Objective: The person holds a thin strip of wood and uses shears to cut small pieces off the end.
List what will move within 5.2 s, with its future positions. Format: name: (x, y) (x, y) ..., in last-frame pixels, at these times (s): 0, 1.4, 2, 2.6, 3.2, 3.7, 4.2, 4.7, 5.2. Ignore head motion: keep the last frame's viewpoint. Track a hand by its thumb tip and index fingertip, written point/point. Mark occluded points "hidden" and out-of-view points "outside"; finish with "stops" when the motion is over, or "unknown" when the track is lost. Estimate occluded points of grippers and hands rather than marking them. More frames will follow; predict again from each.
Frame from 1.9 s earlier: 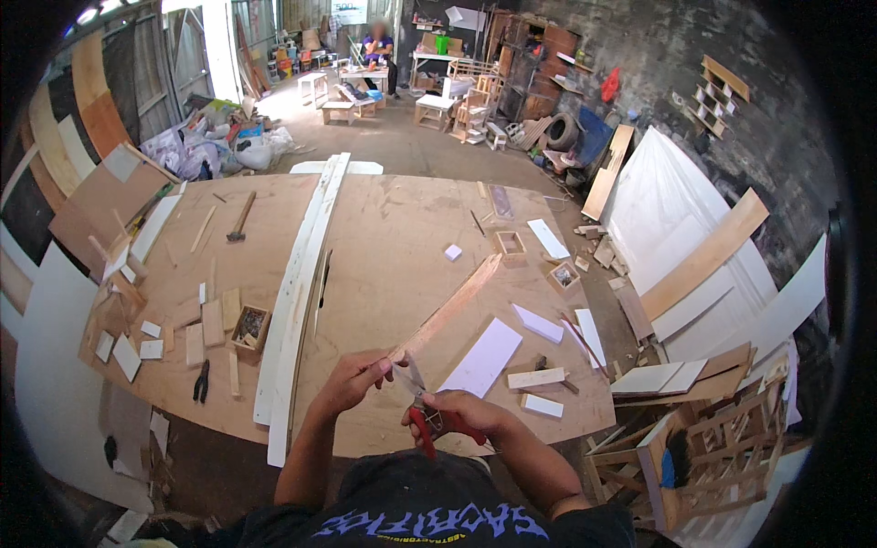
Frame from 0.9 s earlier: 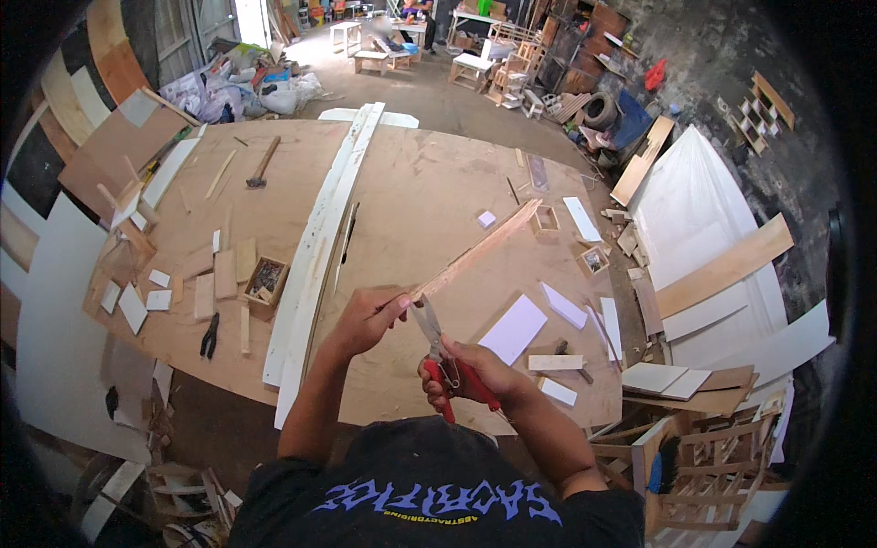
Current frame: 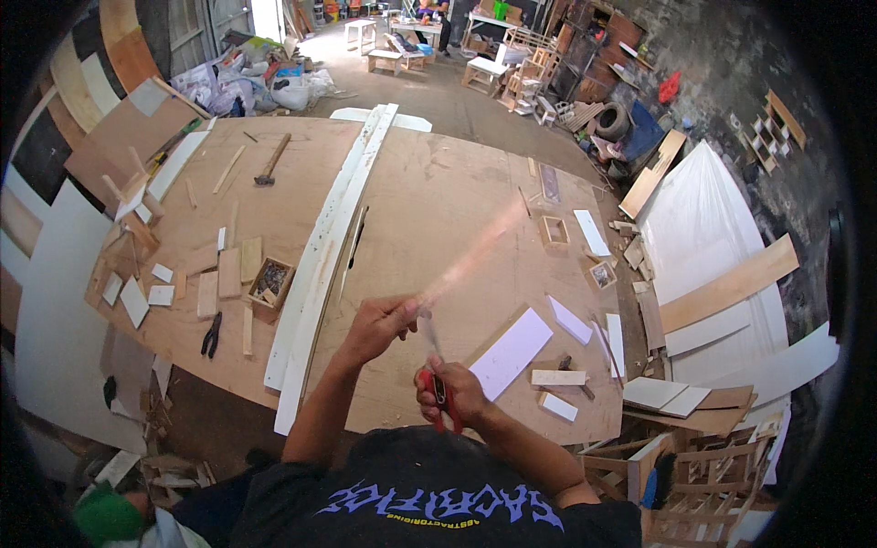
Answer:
thin wooden strip: (449, 279) (504, 329) (543, 317) (529, 323) (580, 341) (569, 339) (566, 348) (542, 361) (507, 346)
red-handled shears: (437, 374) (483, 408) (521, 384) (558, 398) (592, 376) (579, 369) (573, 373) (542, 393) (516, 383)
left hand: (415, 302)/(424, 305) (464, 344)/(468, 342) (519, 353)/(519, 353) (523, 352)/(520, 357) (567, 371)/(563, 377) (560, 365)/(554, 373) (556, 374)/(550, 385) (527, 395)/(524, 405) (488, 379)/(491, 390)
right hand: (436, 353)/(419, 389) (487, 389)/(470, 424) (514, 391)/(512, 401) (553, 405)/(553, 407) (583, 373)/(593, 364) (576, 370)/(584, 361) (567, 376)/(575, 365) (537, 397)/(543, 383) (505, 389)/(504, 381)

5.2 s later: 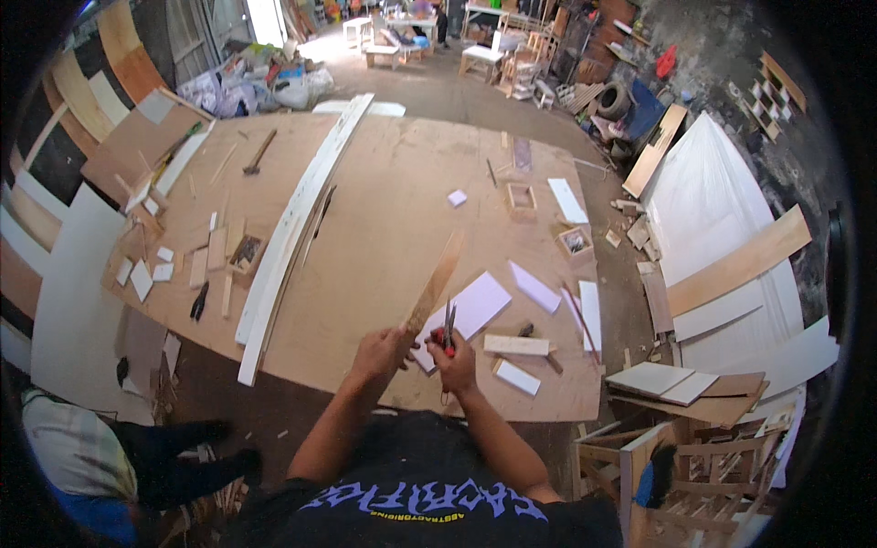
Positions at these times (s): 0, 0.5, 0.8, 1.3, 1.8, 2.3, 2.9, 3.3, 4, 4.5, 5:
thin wooden strip: (428, 297) (388, 292) (406, 292) (441, 288) (494, 292) (492, 294) (450, 286) (420, 279) (435, 274) (478, 276) (460, 271)
red-handled shears: (447, 340) (399, 364) (392, 374) (417, 376) (481, 377) (496, 386) (442, 386) (391, 375) (402, 370) (455, 374) (477, 349)
left hand: (405, 328)/(415, 343) (366, 314)/(379, 326) (367, 315)/(385, 323) (399, 315)/(408, 335) (461, 320)/(469, 336) (465, 332)/(475, 335) (411, 329)/(432, 334) (378, 312)/(400, 322) (394, 302)/(420, 308) (444, 304)/(466, 316) (436, 302)/(453, 313)
right hand: (434, 345)/(435, 337) (392, 365)/(378, 367) (403, 360)/(366, 382) (431, 356)/(397, 390) (482, 361)/(463, 392) (501, 378)/(471, 399) (456, 366)/(415, 405) (403, 357)/(378, 393) (422, 354)/(371, 379) (467, 350)/(433, 385) (484, 336)/(449, 351)

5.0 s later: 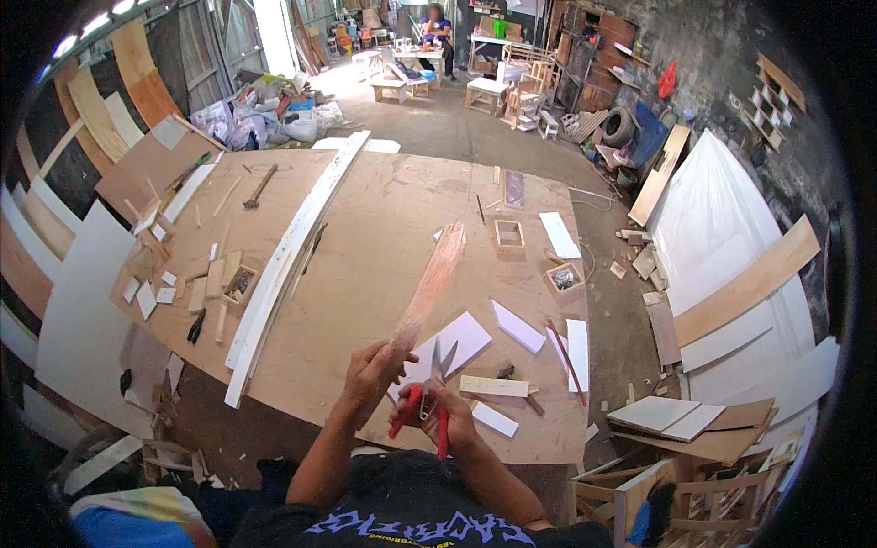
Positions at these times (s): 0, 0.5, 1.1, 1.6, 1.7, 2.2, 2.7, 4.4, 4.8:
thin wooden strip: (418, 314) (381, 302) (309, 277) (299, 262) (296, 266) (295, 273) (288, 279) (380, 312) (399, 311)
red-handled shears: (432, 392) (371, 378) (300, 351) (303, 348) (307, 350) (285, 344) (293, 351) (377, 405) (429, 413)
left hand: (391, 345)/(411, 355) (340, 325)/(350, 334) (275, 290)/(290, 304) (274, 278)/(290, 290) (271, 277)/(288, 290) (267, 286)/(284, 303) (263, 293)/(282, 313) (354, 350)/(361, 356) (390, 356)/(395, 356)
right hand: (438, 379)/(404, 392) (372, 364)/(354, 395) (301, 329)/(288, 365) (303, 329)/(295, 363) (307, 330)/(296, 361) (283, 323)/(279, 359) (286, 337)/(292, 369) (391, 382)/(351, 416) (442, 393)/(404, 427)

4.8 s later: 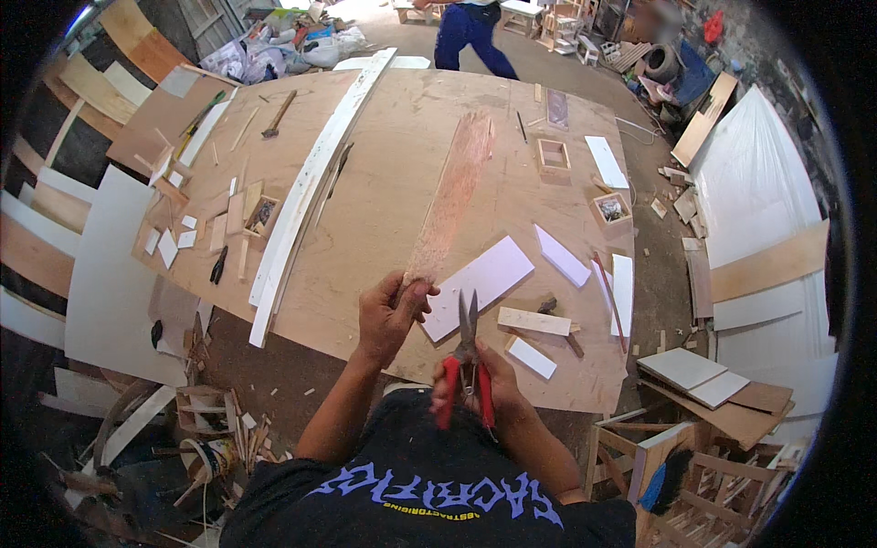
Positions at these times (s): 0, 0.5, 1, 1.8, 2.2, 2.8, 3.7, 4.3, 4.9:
thin wooden strip: (436, 236) (416, 240) (361, 226) (317, 237) (319, 224) (284, 223) (350, 210) (425, 239) (408, 226)
red-handled shears: (467, 356) (441, 361) (369, 347) (290, 336) (294, 327) (276, 330) (372, 343) (441, 356) (466, 352)
left hand: (424, 288)/(431, 289) (402, 301)/(424, 293) (346, 285)/(364, 280) (298, 278)/(309, 284) (298, 264)/(308, 272) (267, 265)/(286, 271) (334, 266)/(356, 269) (419, 293)/(433, 296) (389, 279)/(424, 274)
right hand: (483, 333)/(438, 372) (455, 331)/(413, 390) (382, 322)/(344, 373) (302, 314)/(278, 355) (307, 304)/(283, 341) (287, 315)/(260, 339) (391, 325)/(341, 351) (455, 333)/(419, 378) (476, 340)/(433, 363)

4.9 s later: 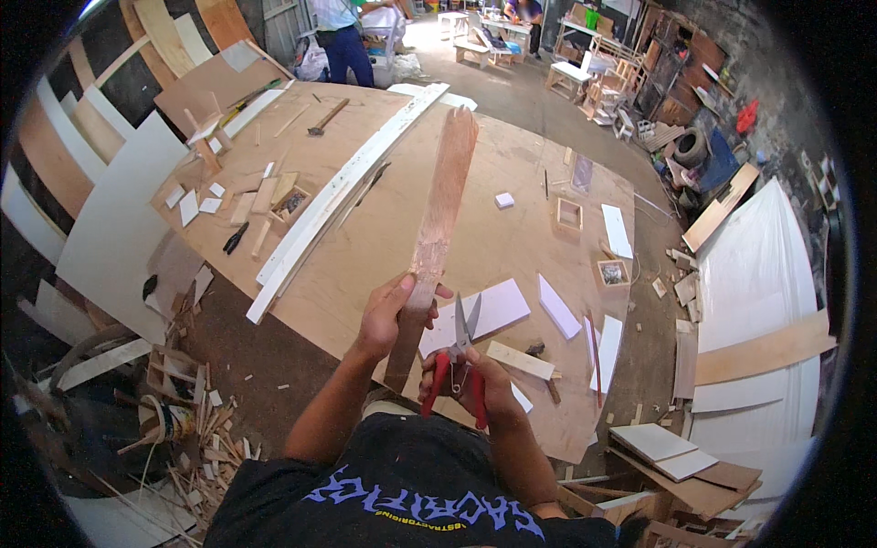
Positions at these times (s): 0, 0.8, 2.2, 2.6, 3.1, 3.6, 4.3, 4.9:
thin wooden strip: (434, 236) (361, 233) (341, 211) (341, 218) (338, 227) (330, 232) (369, 282) (396, 273)
red-handled shears: (459, 358) (354, 319) (319, 283) (321, 283) (312, 291) (331, 305) (358, 346) (410, 347)
left hand: (408, 276)/(437, 281) (323, 257)/(341, 281) (303, 227)/(316, 251) (303, 228)/(318, 246) (304, 235)/(318, 247) (299, 239)/(316, 259) (337, 286)/(341, 293) (362, 282)/(380, 303)
right hand: (471, 348)/(427, 363) (350, 297)/(347, 347) (326, 266)/(303, 296) (333, 267)/(302, 295) (324, 272)/(298, 303) (329, 294)/(319, 316) (359, 325)/(347, 360) (410, 340)/(387, 356)

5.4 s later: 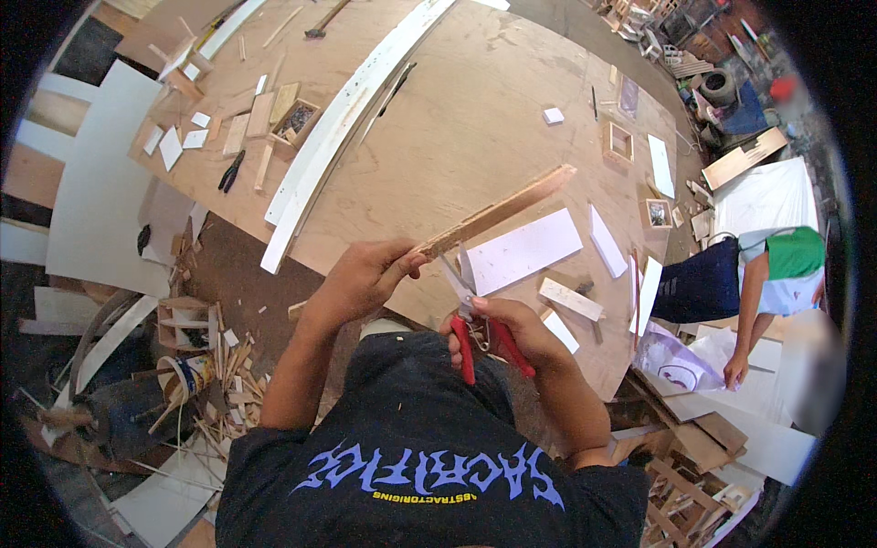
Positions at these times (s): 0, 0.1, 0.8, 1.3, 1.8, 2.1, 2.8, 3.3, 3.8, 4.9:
thin wooden strip: (456, 233) (447, 233) (372, 164) (378, 167) (387, 176) (388, 175) (396, 148) (433, 191) (491, 223) (555, 265)
red-handled shears: (470, 314) (466, 309) (387, 249) (372, 231) (376, 237) (383, 242) (391, 234) (422, 272) (478, 311) (537, 346)
left hand: (421, 255)/(416, 264) (410, 252)/(404, 260) (341, 177)/(339, 195) (341, 179)/(344, 187) (349, 186)/(352, 190) (349, 187)/(349, 192) (360, 170)/(364, 193) (389, 210)/(382, 218) (439, 236)/(433, 240) (518, 283)/(509, 278)
right hand: (477, 292)/(449, 329) (470, 287)/(442, 328) (390, 232)/(361, 264) (374, 214)/(349, 248) (382, 219)/(356, 253) (384, 222)/(365, 260) (395, 225)/(371, 245) (433, 255)/(400, 283) (486, 293)/(455, 327) (543, 324)/(518, 357)

